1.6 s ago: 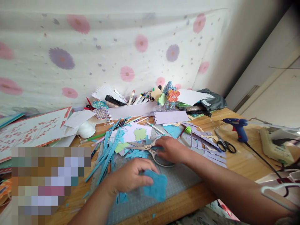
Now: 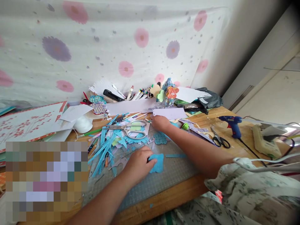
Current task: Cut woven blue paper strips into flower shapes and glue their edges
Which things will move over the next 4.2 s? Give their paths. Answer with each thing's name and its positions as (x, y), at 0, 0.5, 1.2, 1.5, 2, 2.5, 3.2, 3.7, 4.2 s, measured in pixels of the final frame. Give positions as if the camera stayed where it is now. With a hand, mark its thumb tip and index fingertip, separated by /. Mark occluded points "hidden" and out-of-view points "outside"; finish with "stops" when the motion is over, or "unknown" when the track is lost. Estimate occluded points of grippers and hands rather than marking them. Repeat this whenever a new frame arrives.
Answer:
white marker with teal end: hidden (159, 136) (175, 152) (186, 141) (172, 156) stops
teal marker cap: hidden (158, 144) (159, 158) (137, 150) hidden hidden hidden hidden hidden
left hand: (156, 161)/(154, 166) (151, 160)/(144, 165) (158, 160)/(154, 165) (142, 154)/(137, 162) (155, 182)/(157, 183) (154, 182)/(156, 183) (154, 181)/(156, 183) (153, 179)/(156, 183) (152, 181)/(156, 185)
right hand: (151, 124)/(151, 120) (163, 134)/(156, 130) (162, 150)/(164, 153) (172, 141)/(173, 144) (160, 155)/(166, 158) (159, 156)/(164, 160) (159, 156)/(164, 159) stops

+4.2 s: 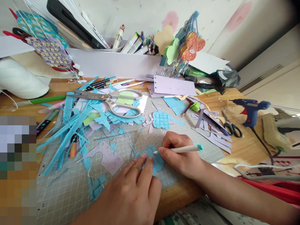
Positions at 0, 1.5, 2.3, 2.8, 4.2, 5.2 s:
white marker with teal end: (179, 150) (183, 153) (185, 153) (186, 153) (183, 162) (179, 158)
right hand: (162, 148)/(171, 154) (165, 151)/(175, 158) (166, 154)/(177, 160) (169, 153)/(180, 160) (164, 164)/(177, 170) (161, 158)/(170, 164)

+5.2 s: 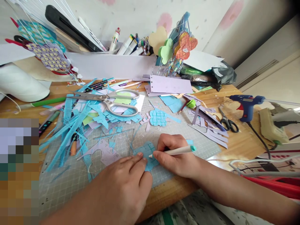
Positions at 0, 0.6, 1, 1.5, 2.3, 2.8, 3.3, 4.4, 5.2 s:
white marker with teal end: (173, 152) (172, 151) (169, 149) (170, 147) (168, 146) (169, 148) (171, 148) (176, 148) (178, 142)
right hand: (156, 153)/(165, 158) (156, 153)/(164, 158) (153, 149)/(162, 155) (152, 147)/(162, 152) (151, 146)/(160, 150) (152, 148)/(162, 153) (156, 148)/(165, 153) (159, 149)/(169, 154) (159, 141)/(169, 146)

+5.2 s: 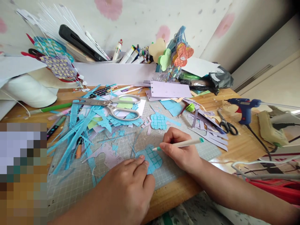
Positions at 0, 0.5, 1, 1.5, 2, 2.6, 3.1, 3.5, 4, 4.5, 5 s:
white marker with teal end: (179, 144) (170, 146) (171, 146) (171, 145) (173, 142) (175, 141) (177, 139) (173, 143) (178, 139) (171, 146) (168, 149)
left hand: (147, 186)/(147, 187) (145, 184)/(146, 187) (145, 184)/(147, 186) (145, 184)/(146, 187) (145, 185)/(147, 188) (146, 185)/(146, 187) (146, 189)/(147, 194) (144, 190)/(147, 191) (144, 190)/(146, 191) stops
right hand: (161, 144)/(170, 149) (153, 146)/(161, 150) (154, 146)/(162, 151) (156, 145)/(164, 150) (157, 141)/(165, 146) (158, 140)/(167, 146) (160, 137)/(168, 142) (158, 142)/(165, 146) (161, 139)/(169, 145) (152, 145)/(162, 149) (150, 149)/(161, 153)

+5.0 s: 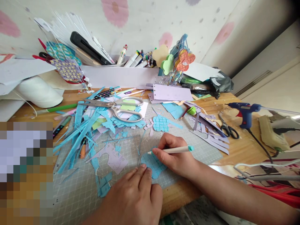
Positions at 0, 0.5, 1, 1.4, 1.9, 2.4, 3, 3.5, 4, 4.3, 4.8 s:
white marker with teal end: (171, 151) (173, 148) (169, 153) (172, 155) (173, 156) (175, 159) (173, 153) (174, 152) (174, 155) (175, 154) (176, 157)
right hand: (153, 150)/(164, 155) (157, 146)/(165, 151) (153, 152)/(162, 156) (156, 157)/(165, 162) (158, 159)/(168, 162) (160, 166)/(170, 168) (157, 153)/(166, 158) (160, 150)/(169, 156) (158, 158)/(168, 161) (161, 155)/(170, 160) (161, 161)/(171, 164)

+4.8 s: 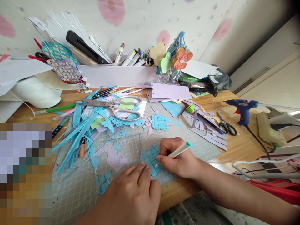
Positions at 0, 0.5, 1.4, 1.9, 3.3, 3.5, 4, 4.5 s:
white marker with teal end: (174, 154) (176, 152) (170, 150) (170, 147) (170, 147) (169, 146) (169, 150) (168, 150)
right hand: (159, 158)/(169, 161) (160, 154)/(171, 157) (155, 150)/(164, 155) (153, 147)/(163, 151) (153, 148)/(164, 151) (153, 147)/(163, 150) (155, 152)/(164, 156) (152, 152)/(162, 154)

